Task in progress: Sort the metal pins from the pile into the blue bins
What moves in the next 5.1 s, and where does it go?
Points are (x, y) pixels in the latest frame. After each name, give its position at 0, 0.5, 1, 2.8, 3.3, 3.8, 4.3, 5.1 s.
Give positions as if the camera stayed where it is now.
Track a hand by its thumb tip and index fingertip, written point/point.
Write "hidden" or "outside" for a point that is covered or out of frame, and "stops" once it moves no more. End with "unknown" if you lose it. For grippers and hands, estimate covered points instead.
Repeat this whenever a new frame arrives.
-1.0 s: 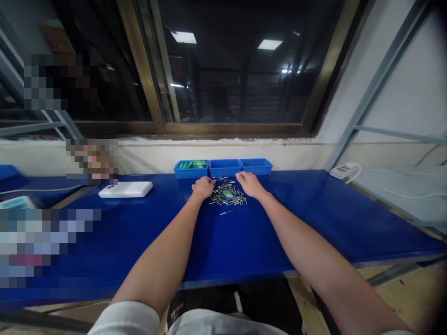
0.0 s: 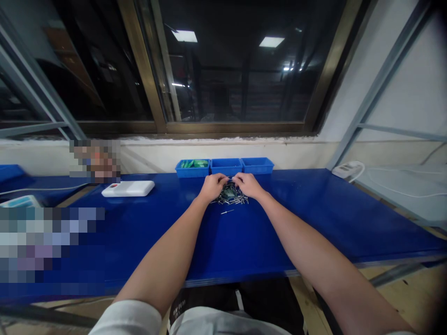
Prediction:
thin silver metal pin: (231, 179) (231, 177) (242, 169) hidden hidden hidden hidden hidden
thin silver metal pin: hidden hidden hidden hidden hidden (231, 177) (230, 177) (253, 163)
left hand: (227, 179)/(228, 182) (228, 177)/(227, 185) (220, 179)/(222, 179) (214, 189)/(211, 191) (227, 181)/(227, 182) (228, 180)/(230, 180) (227, 177)/(227, 182) (219, 176)/(219, 175)
right hand: (234, 178)/(236, 185) (233, 178)/(233, 177) (248, 170)/(245, 169) (243, 181)/(240, 175) (235, 182)/(232, 178) (234, 178)/(233, 182) (233, 177)/(233, 175) (255, 171)/(255, 163)

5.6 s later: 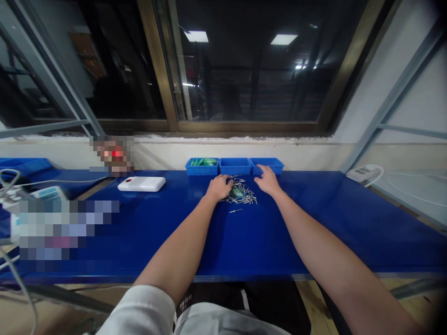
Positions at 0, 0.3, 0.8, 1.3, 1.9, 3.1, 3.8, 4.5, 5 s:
left hand: (232, 181)/(231, 177) (232, 184)/(233, 181) (232, 183)/(233, 184) (235, 177)/(236, 177) (236, 175)/(236, 178) (233, 184)/(230, 182) (234, 185)/(235, 187) (236, 179)/(237, 181) (237, 181)/(237, 178)
right hand: (256, 178)/(256, 166) (245, 184)/(243, 180) (242, 184)/(239, 181) (243, 179)/(242, 183) (245, 175)/(243, 174) (252, 177)/(252, 167) (241, 186)/(240, 187) (239, 184)/(236, 183) (238, 183)/(237, 183)

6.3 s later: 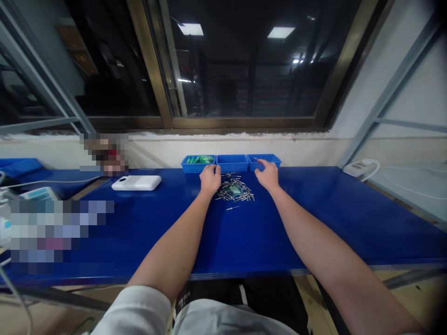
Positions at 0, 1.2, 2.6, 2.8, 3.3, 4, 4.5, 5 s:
left hand: (218, 166)/(220, 167) (231, 177)/(229, 179) (236, 175)/(237, 178) (236, 175)/(236, 172) (224, 176)/(227, 173) (228, 184)/(230, 184) (232, 180)/(234, 176) (237, 178)/(238, 177)
right hand: (257, 169)/(257, 160) (238, 183)/(239, 184) (241, 175)/(241, 175) (247, 169)/(246, 168) (258, 165)/(265, 155) (239, 184)/(239, 185) (240, 178)/(236, 176) (237, 171)/(241, 174)

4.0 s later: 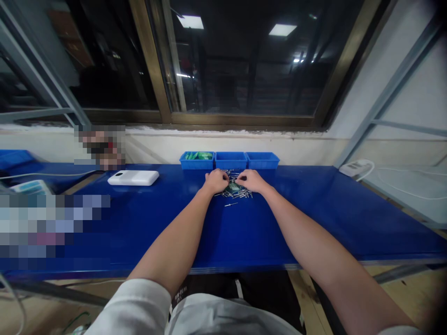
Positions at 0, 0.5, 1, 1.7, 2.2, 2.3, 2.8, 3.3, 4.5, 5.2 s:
thin silver metal pin: hidden (234, 174) (235, 171) (235, 169) (243, 163) (250, 159) hidden hidden hidden hidden
left hand: (227, 181)/(228, 182) (231, 177)/(233, 173) (235, 175)/(237, 174) (233, 170)/(233, 176) (231, 169)/(231, 169) (229, 169)/(230, 169) (228, 173)/(229, 170) (231, 179)/(231, 179) (232, 180)/(231, 182) (232, 175)/(234, 175)
right hand: (237, 181)/(237, 183) (238, 175)/(235, 173) (236, 169)/(240, 172) (238, 167)/(240, 171) (250, 163)/(249, 163) (254, 163)/(254, 160) (252, 168)/(256, 156) (236, 183)/(238, 182) (237, 181)/(236, 184) (237, 176)/(235, 177)

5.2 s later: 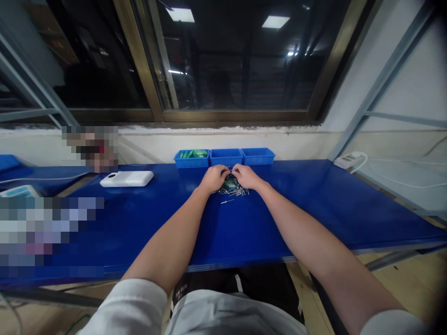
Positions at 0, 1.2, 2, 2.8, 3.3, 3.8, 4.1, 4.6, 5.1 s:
left hand: (228, 172)/(230, 172) (221, 168)/(222, 162) (223, 173)/(225, 168) (229, 174)/(230, 170) (229, 169)/(231, 170) (229, 170)/(230, 171) (229, 169)/(229, 171) (225, 172)/(225, 168) (227, 176)/(228, 174)
right hand: (233, 173)/(232, 174) (240, 167)/(241, 153) (239, 169)/(236, 164) (238, 166)/(238, 170) (237, 163)/(238, 173) (234, 167)/(236, 173) (235, 168)/(235, 167) (252, 159)/(253, 152) (241, 169)/(239, 167)

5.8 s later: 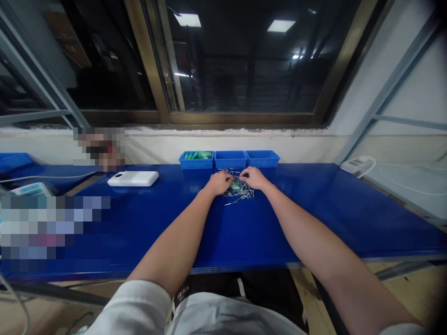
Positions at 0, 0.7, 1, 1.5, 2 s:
left hand: (232, 179)/(234, 181) (231, 174)/(232, 176) (233, 172)/(233, 172) (233, 172)/(233, 175) (233, 172)/(233, 177)
right hand: (241, 178)/(240, 179) (241, 173)/(239, 174) (240, 172)/(240, 176) (240, 169)/(240, 174) (240, 170)/(240, 168)

